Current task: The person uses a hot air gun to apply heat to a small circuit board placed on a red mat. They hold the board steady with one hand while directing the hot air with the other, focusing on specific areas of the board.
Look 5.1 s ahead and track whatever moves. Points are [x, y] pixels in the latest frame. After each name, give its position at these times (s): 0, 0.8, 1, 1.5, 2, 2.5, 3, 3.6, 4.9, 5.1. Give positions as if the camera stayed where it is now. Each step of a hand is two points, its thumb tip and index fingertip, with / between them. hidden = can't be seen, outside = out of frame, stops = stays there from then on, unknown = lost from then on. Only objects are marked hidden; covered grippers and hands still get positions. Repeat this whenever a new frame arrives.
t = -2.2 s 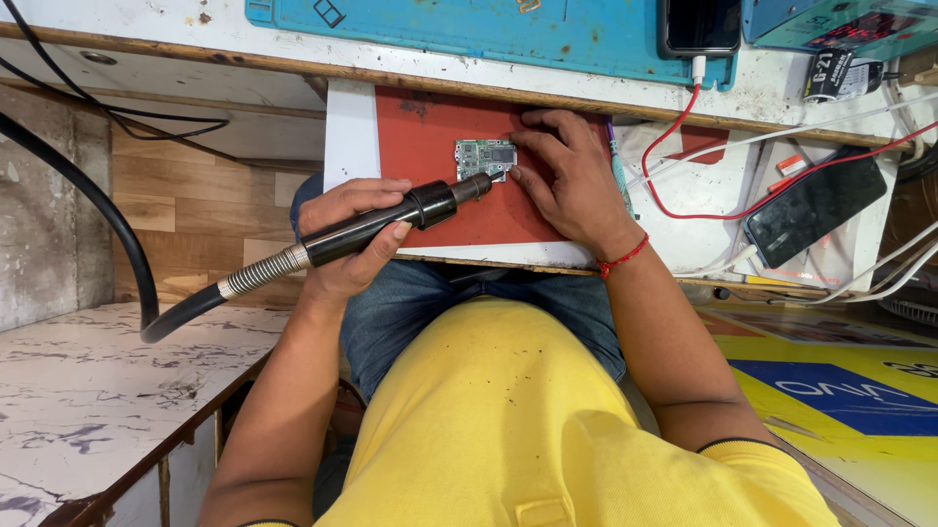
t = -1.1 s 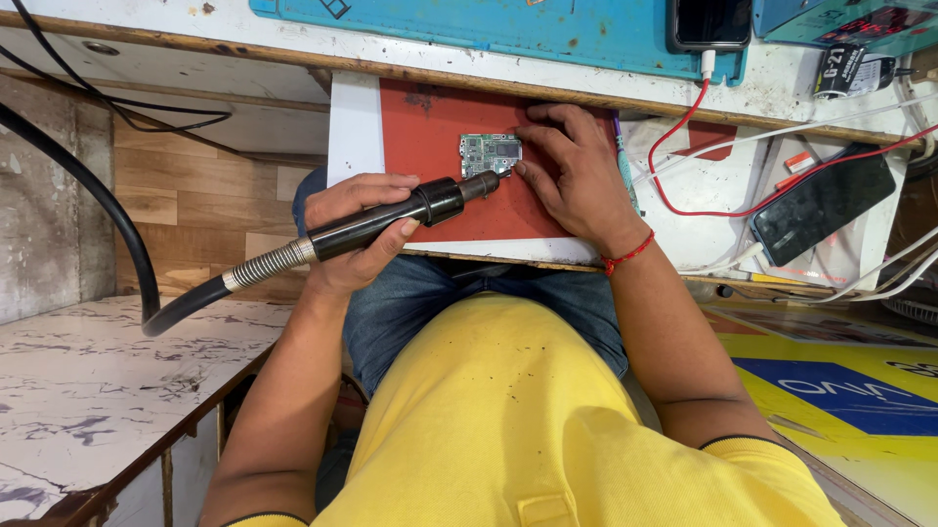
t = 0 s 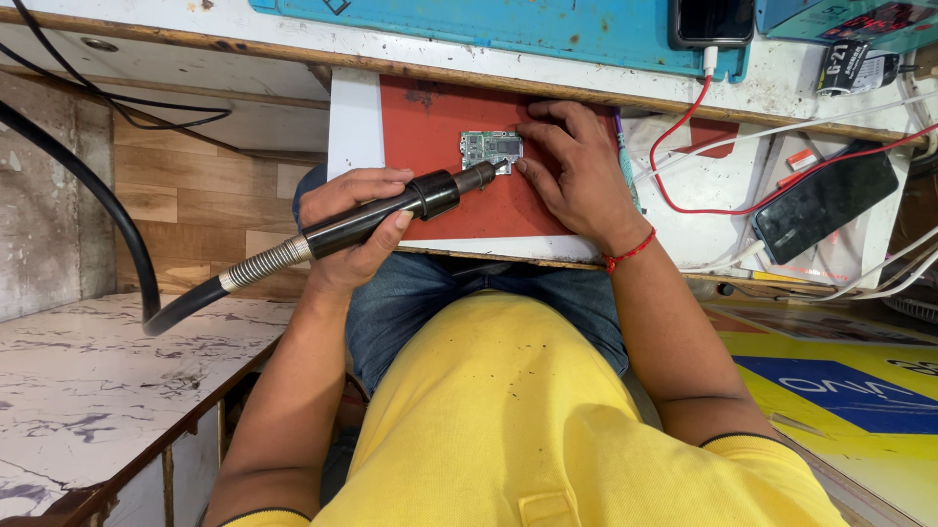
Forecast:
black hot air gun: [381, 215] [385, 216] [385, 219] [379, 211] [382, 217] [365, 206] [362, 207] [363, 204] [363, 198] [364, 193]
left hand: [409, 211]/[400, 189] [414, 215]/[403, 189] [413, 214]/[405, 192] [408, 208]/[400, 186] [409, 214]/[400, 190] [396, 202]/[386, 181] [384, 196]/[375, 177] [386, 198]/[377, 179] [395, 197]/[384, 175] [395, 194]/[381, 169]

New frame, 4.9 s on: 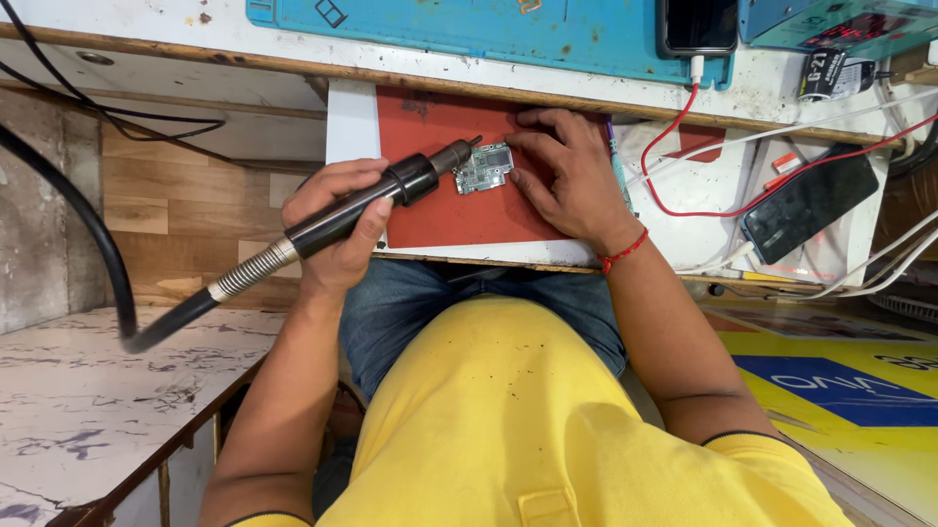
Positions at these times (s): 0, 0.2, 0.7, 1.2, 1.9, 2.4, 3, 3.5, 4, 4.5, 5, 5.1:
black hot air gun: [362, 203] [363, 198] [376, 219] [367, 211] [358, 201] [354, 199] [371, 206] [366, 200] [352, 192] [350, 189] [355, 196] [367, 212]
left hand: [394, 202]/[383, 181] [394, 199]/[379, 175] [401, 211]/[392, 190] [391, 200]/[377, 179] [391, 194]/[378, 174] [386, 198]/[375, 177] [397, 195]/[386, 175] [392, 190]/[381, 170] [383, 189]/[371, 169] [380, 186]/[370, 166] [388, 195]/[378, 177] [392, 204]/[384, 185]
right hand: [517, 173]/[511, 137] [515, 175]/[511, 139] [511, 175]/[502, 139] [508, 172]/[500, 137] [508, 168]/[500, 135] [508, 159]/[503, 122] [506, 159]/[499, 117] [505, 163]/[496, 123] stops

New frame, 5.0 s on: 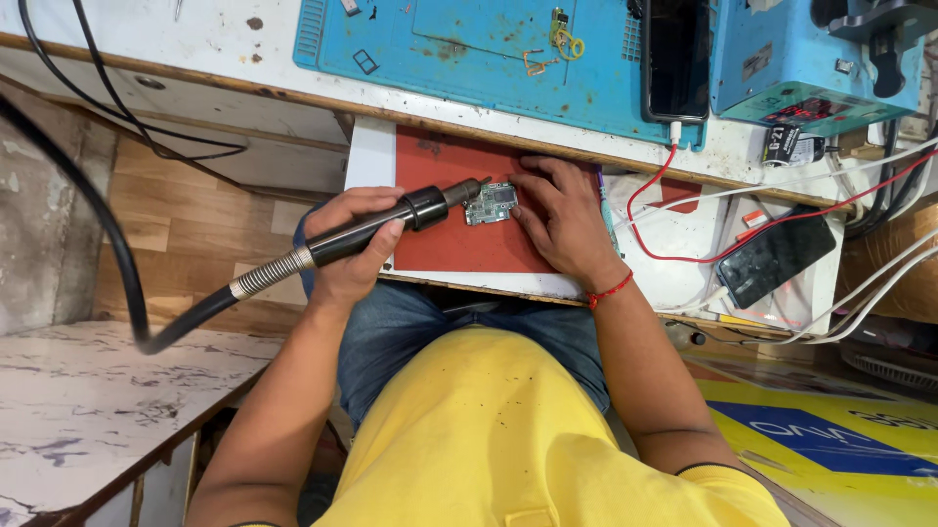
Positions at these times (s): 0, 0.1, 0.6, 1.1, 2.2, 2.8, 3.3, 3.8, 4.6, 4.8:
black hot air gun: [375, 227] [385, 242] [388, 244] [383, 241] [379, 237] [385, 242] [376, 233] [376, 237] [371, 232] [378, 245]

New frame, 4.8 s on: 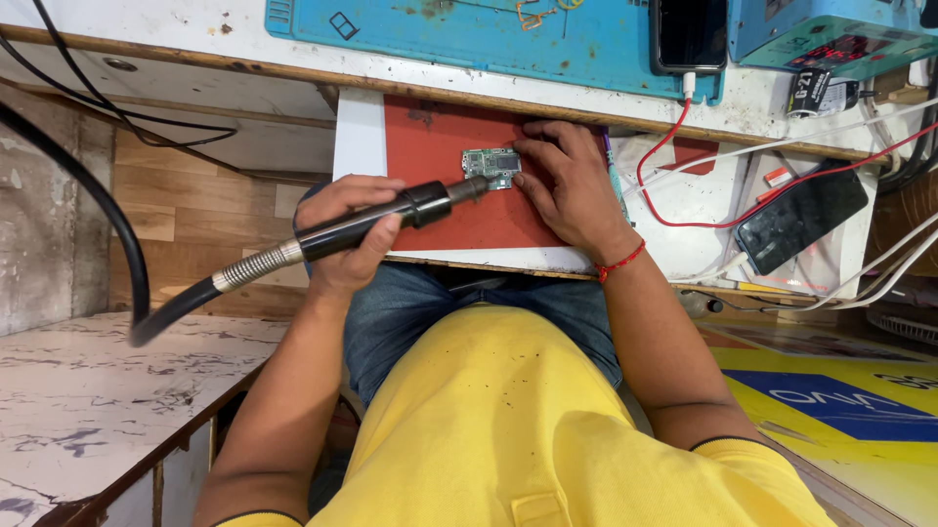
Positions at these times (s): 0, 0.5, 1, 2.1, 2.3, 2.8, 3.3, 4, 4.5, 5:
black hot air gun: [374, 222] [369, 207] [373, 207] [397, 221] stops
left hand: [390, 206]/[383, 187] [396, 203]/[386, 183] [400, 208]/[390, 188] [427, 223]/[414, 191] [435, 231]/[421, 197] [425, 224]/[413, 202] stops

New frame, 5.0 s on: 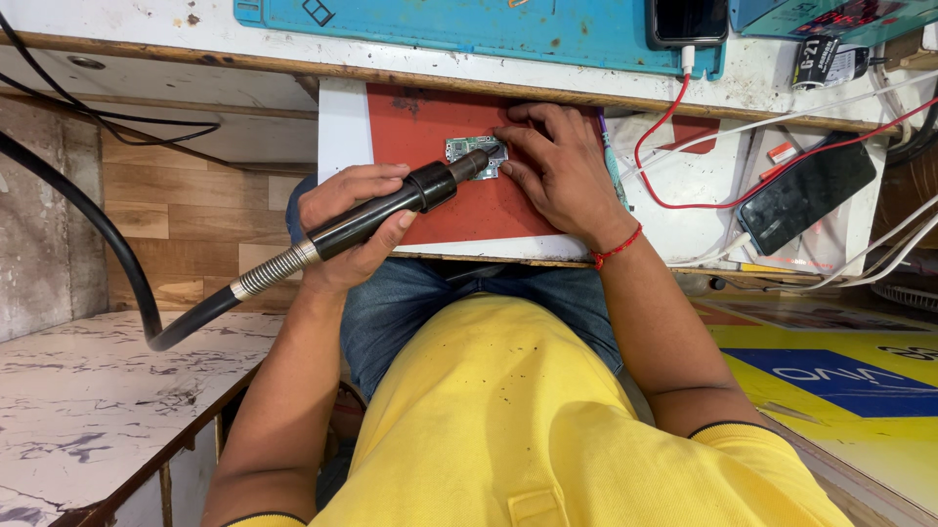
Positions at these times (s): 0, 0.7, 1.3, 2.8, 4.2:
black hot air gun: [381, 212] [377, 215] [355, 203] [352, 207] [347, 201]
left hand: [413, 212]/[399, 187] [406, 210]/[392, 184] [382, 199]/[371, 180] [385, 202]/[368, 181] [377, 198]/[361, 180]

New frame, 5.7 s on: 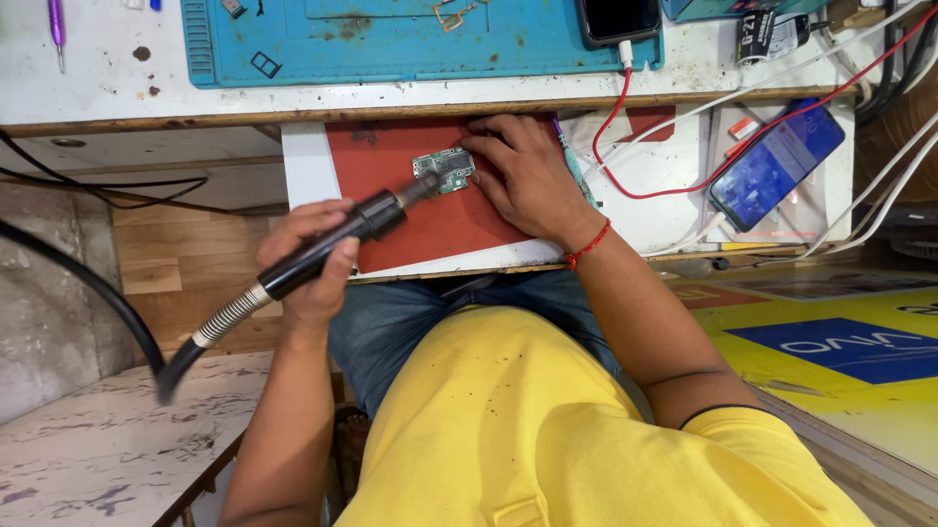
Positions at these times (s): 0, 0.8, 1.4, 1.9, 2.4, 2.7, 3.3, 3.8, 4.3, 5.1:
black hot air gun: [333, 246] [332, 245] [321, 241] [320, 238] [323, 240] [323, 247] [315, 241] [325, 249] [324, 245] [309, 235]
left hand: [350, 234]/[333, 214] [352, 235]/[339, 217] [341, 232]/[332, 216] [345, 231]/[330, 212] [341, 230]/[328, 213] [343, 236]/[331, 218] [332, 230]/[321, 215] [340, 237]/[325, 217] [346, 235]/[329, 217] [333, 224]/[318, 210]
right hand: [476, 180]/[466, 144] [711, 139]/[744, 133] [515, 193]/[515, 157] [461, 176]/[446, 130] [455, 173]/[443, 129] [462, 178]/[448, 140] stops

